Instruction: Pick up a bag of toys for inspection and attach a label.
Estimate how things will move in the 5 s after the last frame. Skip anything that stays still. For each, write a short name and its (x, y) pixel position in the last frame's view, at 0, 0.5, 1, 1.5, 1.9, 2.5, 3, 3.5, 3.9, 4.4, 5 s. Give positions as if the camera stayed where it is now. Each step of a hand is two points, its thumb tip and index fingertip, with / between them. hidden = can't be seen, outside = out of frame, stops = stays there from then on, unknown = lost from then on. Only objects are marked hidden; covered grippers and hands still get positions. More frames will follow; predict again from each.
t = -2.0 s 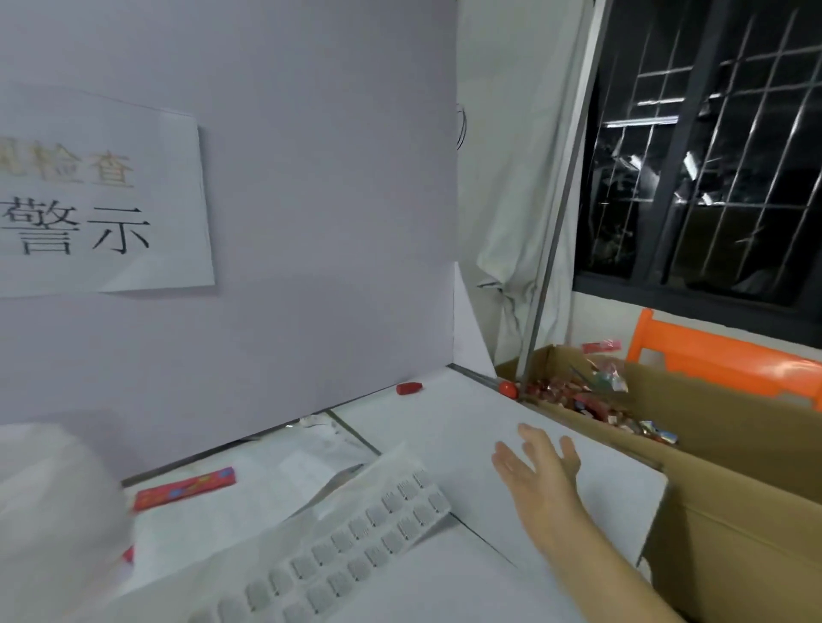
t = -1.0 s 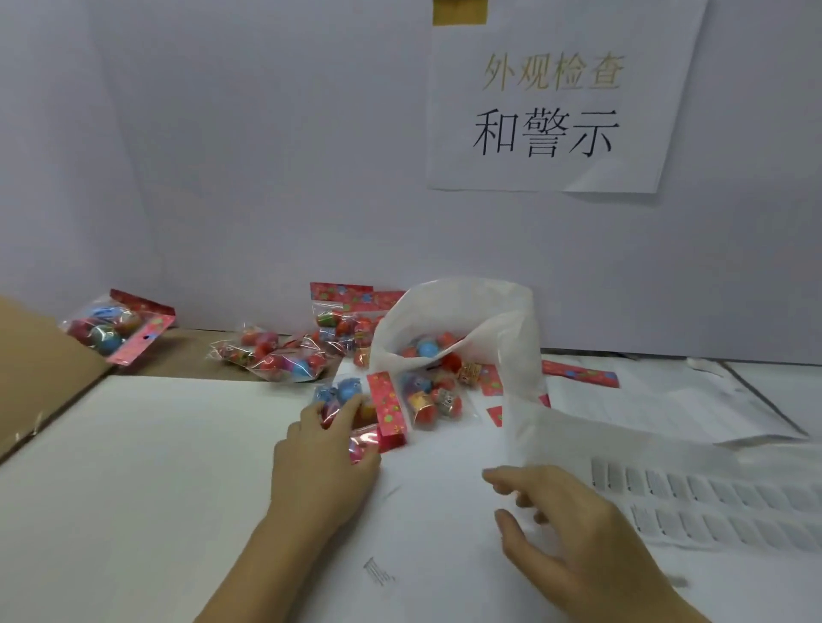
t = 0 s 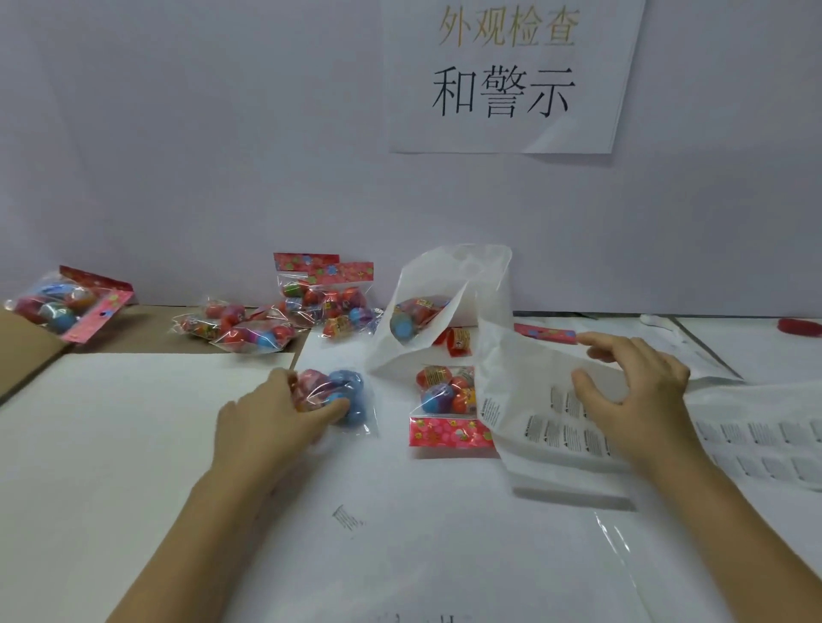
clear bag of red and blue toy eggs: (324, 396) (380, 367) (380, 376) (379, 375) (402, 399) (475, 375) (476, 384) (481, 379) (477, 376) (410, 362) (435, 365)
left hand: (347, 392)/(305, 385) (387, 420)/(356, 299) (365, 350)/(395, 343) (361, 346)/(384, 357) (403, 373)/(423, 375) (396, 372)/(417, 371) (399, 371)/(413, 374) (428, 393)/(437, 422) (425, 380)/(433, 414) (408, 387)/(392, 339) (407, 379)/(405, 339)
right hand: (575, 372)/(572, 343) (415, 418)/(420, 368) (416, 424)/(405, 425) (450, 398)/(443, 407) (439, 412)/(431, 385) (497, 351)/(485, 346) (522, 348)/(509, 348) (526, 347)/(513, 342) (532, 344)/(516, 340) (453, 392)/(482, 356) (462, 397)/(452, 360)

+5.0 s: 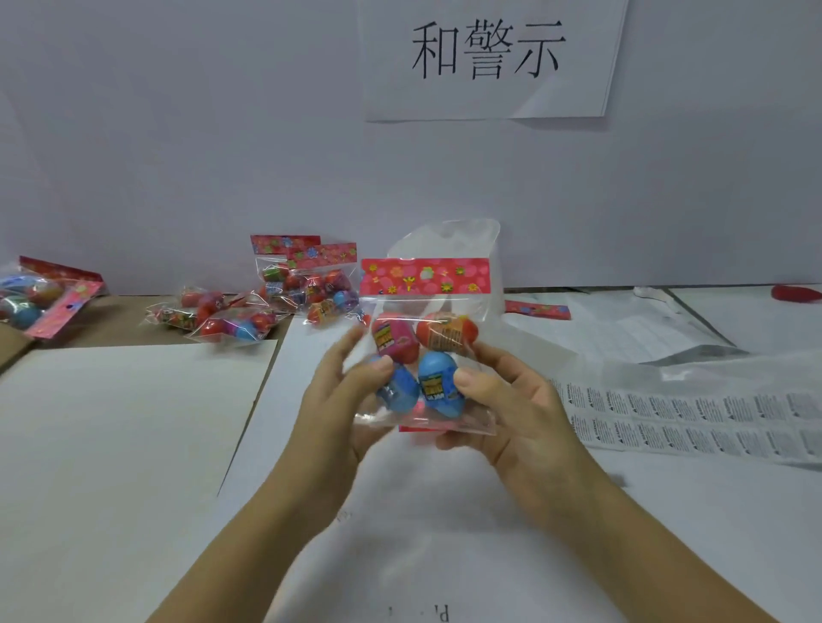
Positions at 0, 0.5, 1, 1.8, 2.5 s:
clear bag of red and blue toy eggs: (424, 347) (418, 346) (386, 346) (394, 364) (401, 379)
long white strip of warning labels: (572, 392) (572, 392) (572, 392) (572, 392) (502, 374)
left hand: (392, 364)/(390, 321) (409, 386)/(394, 328) (391, 365)/(400, 339) (373, 356)/(408, 350) (380, 383)/(434, 365)
right hand: (451, 380)/(441, 342) (451, 383)/(446, 334) (416, 419)/(417, 363) (529, 332)/(537, 293) (470, 363)/(498, 317)

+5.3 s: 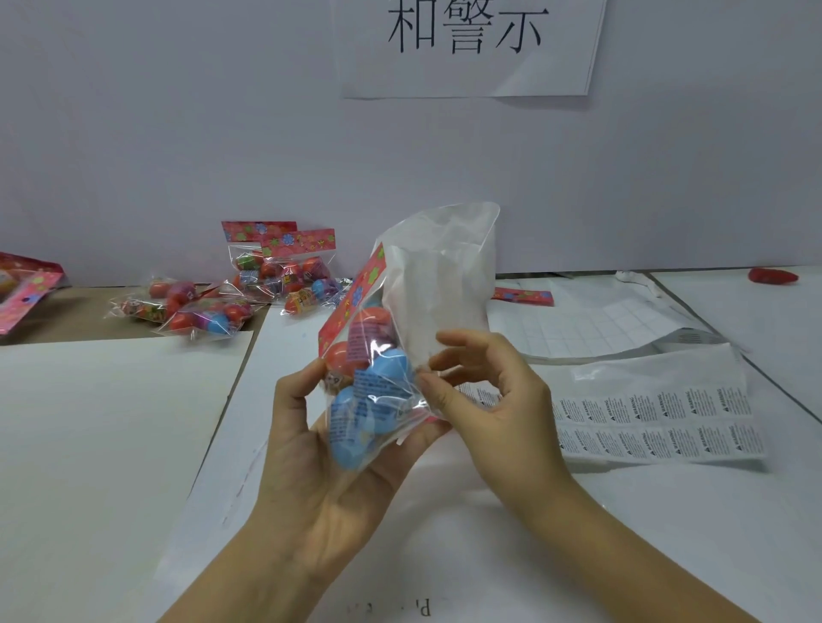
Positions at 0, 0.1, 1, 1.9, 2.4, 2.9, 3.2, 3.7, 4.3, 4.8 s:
clear bag of red and blue toy eggs: hidden (364, 366) (362, 403) (347, 363) stops
long white strip of warning labels: (469, 366) (463, 360) (503, 391) (466, 408) (456, 418) (447, 420) (454, 419) (473, 391) (444, 336) (459, 314)
small white warning label: hidden hidden (450, 333) (402, 368) hidden hidden hidden (440, 373) (429, 360) (446, 354)
right hand: (416, 373)/(432, 341) (418, 366)/(436, 334) (464, 349)/(468, 321) (451, 355)/(414, 347) (435, 363)/(396, 362) (432, 367)/(401, 365) (439, 357)/(408, 355) (475, 337)/(443, 328) (469, 346)/(486, 334) (432, 371)/(455, 388)

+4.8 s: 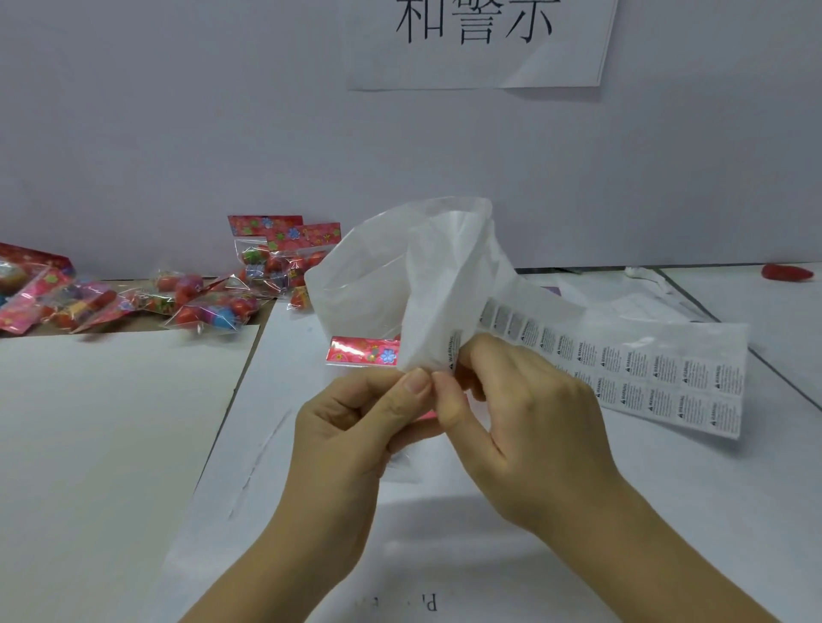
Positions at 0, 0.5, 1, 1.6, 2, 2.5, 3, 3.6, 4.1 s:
clear bag of red and blue toy eggs: (363, 357) (363, 357) (363, 357) (363, 357) (363, 357) (363, 357) (363, 357) (358, 351) (332, 349)
long white strip of warning labels: (469, 308) (471, 314) (533, 313) stops
small white warning label: (455, 348) (456, 345) (392, 461) (446, 364) (408, 367) (428, 339) (491, 317) (438, 318) (522, 260)
left hand: (425, 380)/(443, 383) (416, 372)/(437, 366) (385, 452)/(471, 452) (441, 397)/(452, 357) (397, 388)/(414, 342) (399, 402)/(429, 355) (375, 362)/(371, 327) (366, 355)/(334, 323) (405, 392)/(420, 329)
right hand: (441, 365)/(463, 383) (490, 349)/(494, 385) (412, 427)/(402, 439) (460, 356)/(466, 373) (442, 363)/(430, 368) (426, 356)/(429, 360) (472, 332)/(472, 329) (389, 424)/(438, 313) (434, 381)/(506, 271)

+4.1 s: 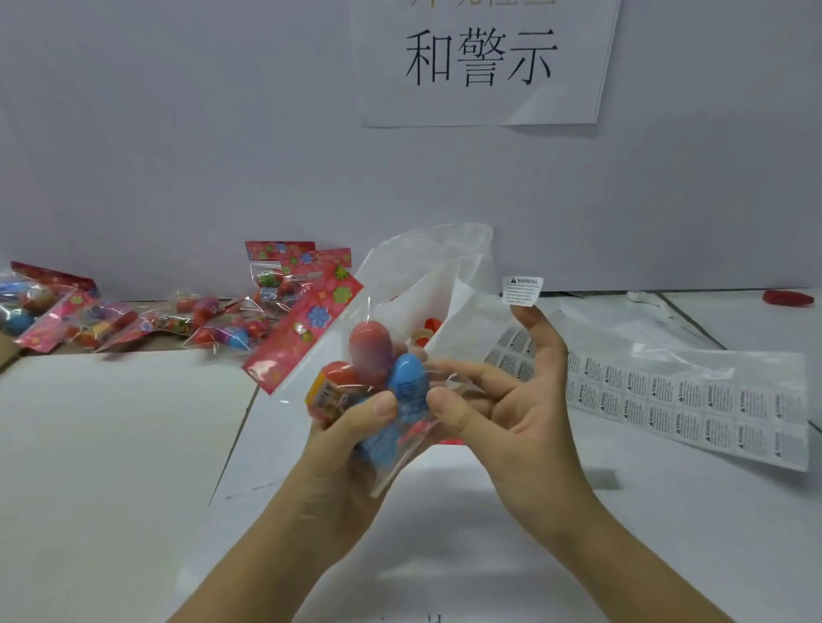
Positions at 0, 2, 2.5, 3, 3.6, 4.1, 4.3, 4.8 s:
clear bag of red and blue toy eggs: (353, 375) (342, 379) (346, 382) (347, 384) (366, 363) (379, 347) (391, 326) (404, 322)
small white warning label: (521, 290) (428, 399) (430, 401) (426, 391) (440, 374) (453, 361) (460, 355) (464, 346)
right hand: (439, 402)/(507, 299) (437, 395)/(428, 423) (437, 393)/(438, 427) (446, 367)/(473, 393) (463, 364)/(444, 381) (481, 354)/(458, 368) (485, 352)/(464, 362) (487, 351)/(468, 362)

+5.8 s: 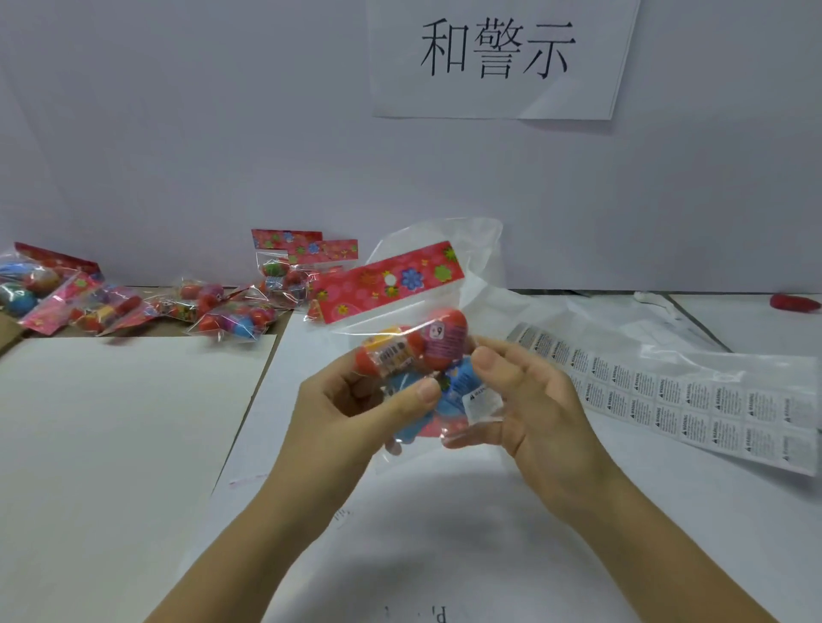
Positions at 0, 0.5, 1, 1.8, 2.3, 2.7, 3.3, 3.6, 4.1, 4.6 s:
clear bag of red and blue toy eggs: (411, 347) (405, 369) (460, 366) (393, 354) (421, 321) (380, 328) (393, 349) (392, 348) (375, 347) (382, 349)
small white warning label: (482, 403) (475, 422) (518, 408) hidden hidden (458, 349) (456, 405) (448, 389) (436, 380) (446, 376)
left hand: (458, 391)/(435, 348) (375, 354)/(410, 348) (432, 394)/(443, 349) (362, 339)/(393, 328) (372, 355)/(358, 324) (406, 355)/(400, 327) (455, 425)/(390, 322) (445, 409)/(386, 328) (415, 389)/(374, 328) (433, 375)/(379, 325)
right hand: (459, 362)/(444, 347) (445, 374)/(432, 357) (440, 380)/(464, 339) (474, 359)/(445, 364) (500, 338)/(479, 344) (406, 429)/(407, 385) (456, 368)/(457, 352) (474, 343)/(458, 359) (453, 381)/(436, 404) (412, 404)/(408, 410)

